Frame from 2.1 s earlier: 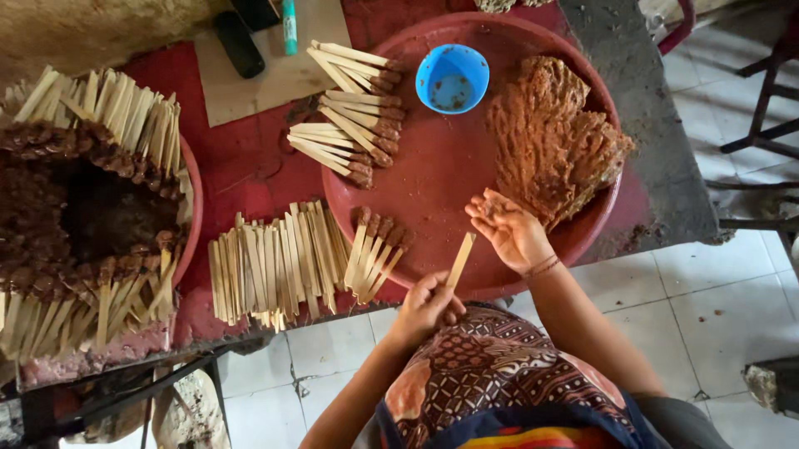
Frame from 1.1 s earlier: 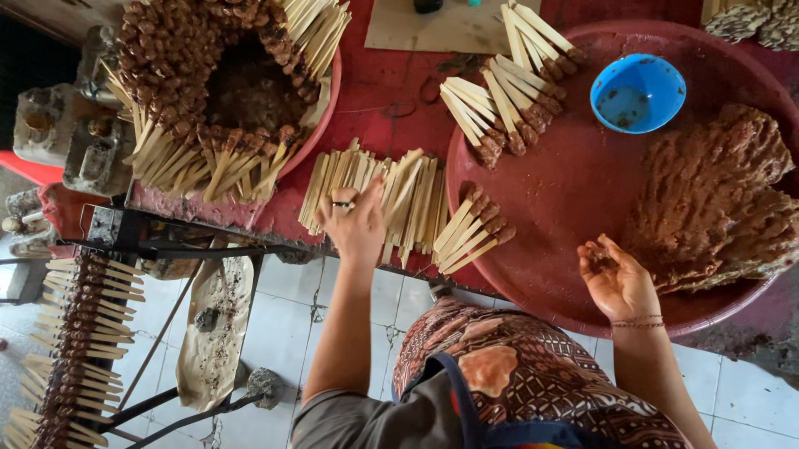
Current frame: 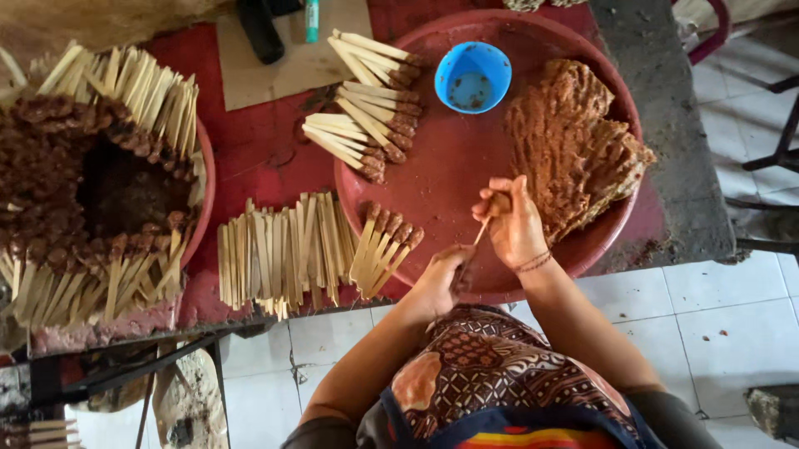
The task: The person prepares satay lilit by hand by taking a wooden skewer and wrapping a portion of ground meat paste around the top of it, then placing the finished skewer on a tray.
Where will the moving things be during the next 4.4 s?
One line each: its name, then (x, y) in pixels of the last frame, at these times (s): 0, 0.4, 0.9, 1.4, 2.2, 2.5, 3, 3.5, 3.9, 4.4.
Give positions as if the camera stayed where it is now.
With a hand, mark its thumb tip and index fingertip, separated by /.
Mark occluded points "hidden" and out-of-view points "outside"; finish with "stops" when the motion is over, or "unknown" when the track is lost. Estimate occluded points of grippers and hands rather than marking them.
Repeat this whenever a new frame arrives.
flat bamboo skewer: (478, 238) (487, 223) (504, 229) (493, 222) (400, 270) (399, 266) hidden hidden hidden hidden
bunch of meat-tipped satay skewers: (382, 249) (382, 249) (382, 249) (382, 249) (382, 249) (388, 249) (365, 219) (359, 215) stops
left hand: (472, 253)/(477, 262) (478, 249)/(478, 241) (499, 245)/(493, 244) (475, 249)/(480, 244) (369, 253)/(352, 254) (379, 254)/(385, 275) (348, 231)/(345, 238) (259, 269)/(270, 268) (267, 320)/(271, 310) (280, 322)/(287, 315)
right hand: (515, 183)/(493, 188) (544, 184)/(493, 179) (544, 164)/(523, 184) (543, 173)/(512, 181) (537, 224)/(524, 220) (538, 230)/(524, 228) (526, 226)/(513, 224) (451, 110)/(460, 95) (477, 114)/(473, 107) (488, 99)/(484, 112)

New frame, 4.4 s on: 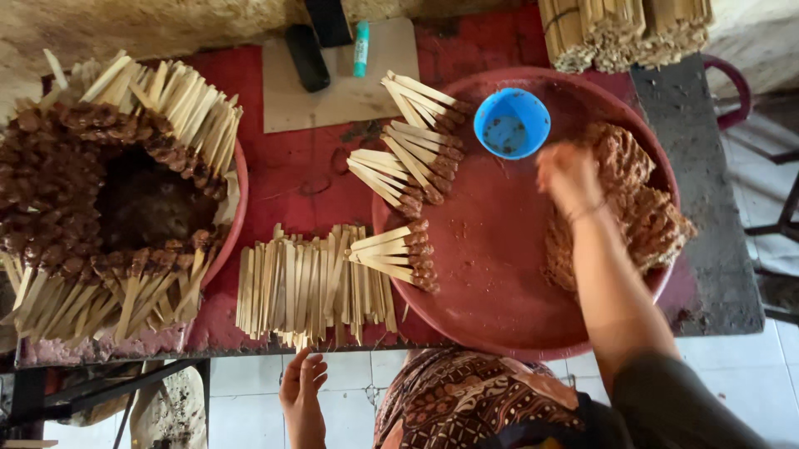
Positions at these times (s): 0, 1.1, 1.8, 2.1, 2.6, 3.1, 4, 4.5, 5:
mound of ground meat paste: (621, 207) (615, 216) (602, 213) (600, 218) (611, 229) (620, 222) (602, 224) (612, 223) (617, 234)
left hand: (310, 358)/(315, 350) (335, 355)/(338, 345) (412, 340)/(416, 341) (434, 319)/(437, 314) (435, 318)/(440, 311) (437, 317)/(441, 312) (432, 318)/(435, 324) (435, 316)/(440, 313) (434, 320)/(438, 323)
right hand: (542, 155)/(536, 167) (562, 138)/(568, 126) (633, 146)/(626, 137) (608, 121)/(618, 135) (555, 181)/(549, 196) (510, 226)/(527, 241) (543, 148)/(538, 140) (515, 240)/(511, 236) (505, 292)/(492, 272)

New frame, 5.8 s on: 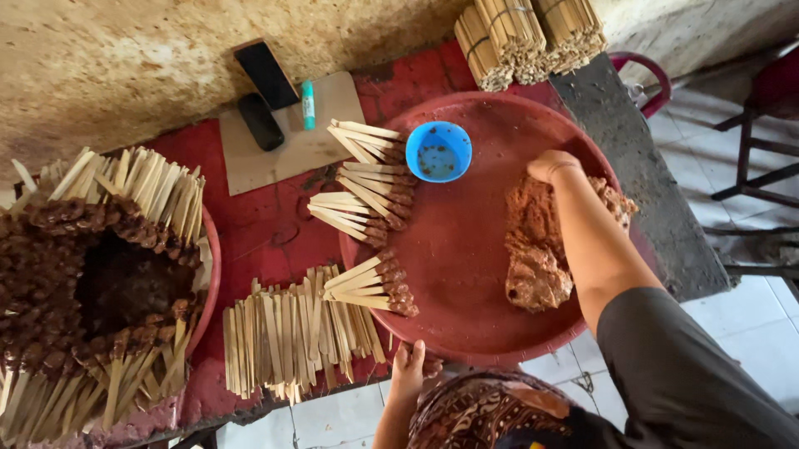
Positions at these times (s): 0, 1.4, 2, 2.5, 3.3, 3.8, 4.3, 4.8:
flat bamboo skewer: hidden hidden hidden hidden hidden (308, 302) (391, 311) (487, 296)
left hand: (420, 344)/(422, 350) (418, 343)/(424, 343) (430, 342)/(431, 344) (406, 363)/(412, 365) (318, 331)/(317, 328) (303, 322)/(301, 326) (392, 330)/(393, 326) (480, 318)/(486, 315)
right hand: (538, 169)/(540, 174) (500, 319)/(499, 286) (462, 257)/(472, 263) (532, 314)/(523, 309) (573, 246)/(560, 247) (540, 279)/(538, 289) (531, 239)/(520, 244) (508, 251)/(485, 248)

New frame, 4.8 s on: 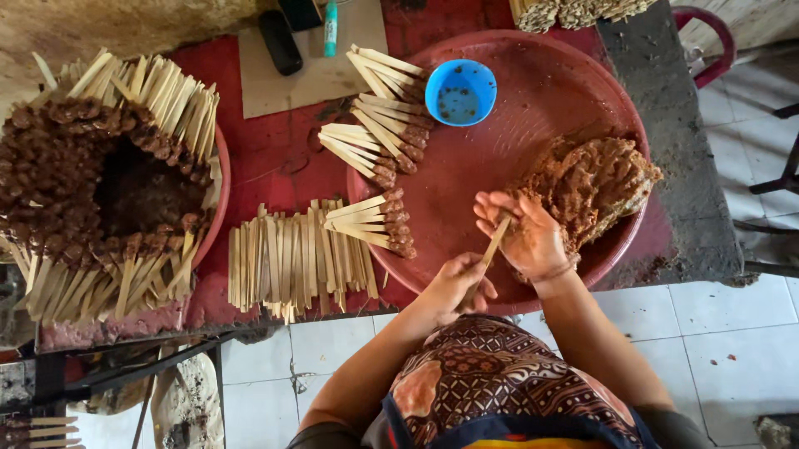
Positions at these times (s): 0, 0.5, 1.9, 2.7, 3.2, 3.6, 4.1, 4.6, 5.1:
mound of ground meat paste: (592, 190) (592, 190) (592, 190) (575, 200) (584, 191) stops
flat bamboo skewer: (492, 247) (496, 237) (492, 224) (408, 273) (396, 282) stops
left hand: (480, 264)/(487, 263) (486, 258)/(489, 256) (475, 250)/(470, 242) (400, 290)/(392, 283) (313, 357)/(310, 346) (301, 351)/(298, 340) (305, 341)/(304, 331) (307, 345)/(305, 334) (305, 334)/(304, 323)
right hand: (521, 199)/(497, 194) (541, 192)/(506, 193) (546, 189)/(525, 183) (512, 250)/(510, 234) (461, 65)/(476, 87) (437, 129)/(457, 127) (431, 107)/(445, 103) (443, 125)/(447, 121) (451, 80)/(458, 106)

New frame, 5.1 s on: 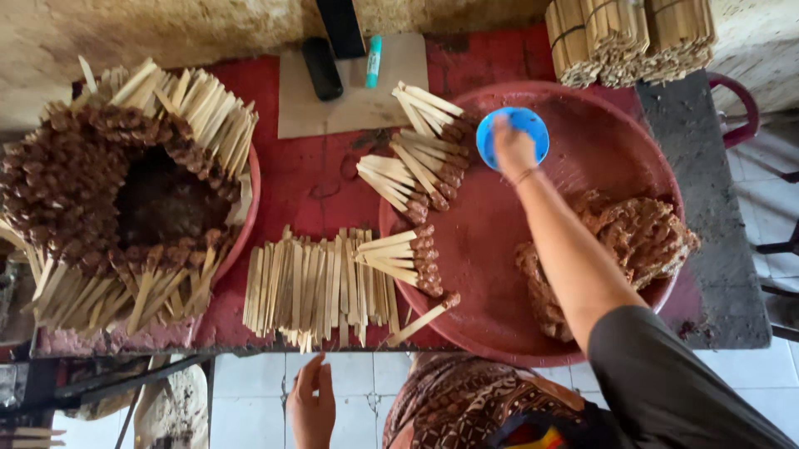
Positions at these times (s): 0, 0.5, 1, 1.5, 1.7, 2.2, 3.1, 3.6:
mound of ground meat paste: (614, 252) (608, 254) (607, 263) (609, 265) (602, 277) (611, 263) (630, 254) (630, 254)
flat bamboo skewer: hidden hidden hidden (323, 265) (311, 284) (346, 312) (502, 292) (532, 284)
left hand: (325, 369)/(325, 356) (341, 331)/(340, 319) (345, 281)/(336, 278) (325, 286)/(324, 283) (313, 304)/(318, 295) (347, 324)/(361, 321) (493, 320)/(496, 310) (521, 300)/(526, 299)
right hand: (495, 125)/(499, 151) (548, 313)/(546, 287) (560, 281)/(565, 257) (570, 290)/(560, 277) (606, 258)/(591, 268) (557, 280)/(569, 288) (562, 247)/(542, 245) (563, 242)/(545, 239)

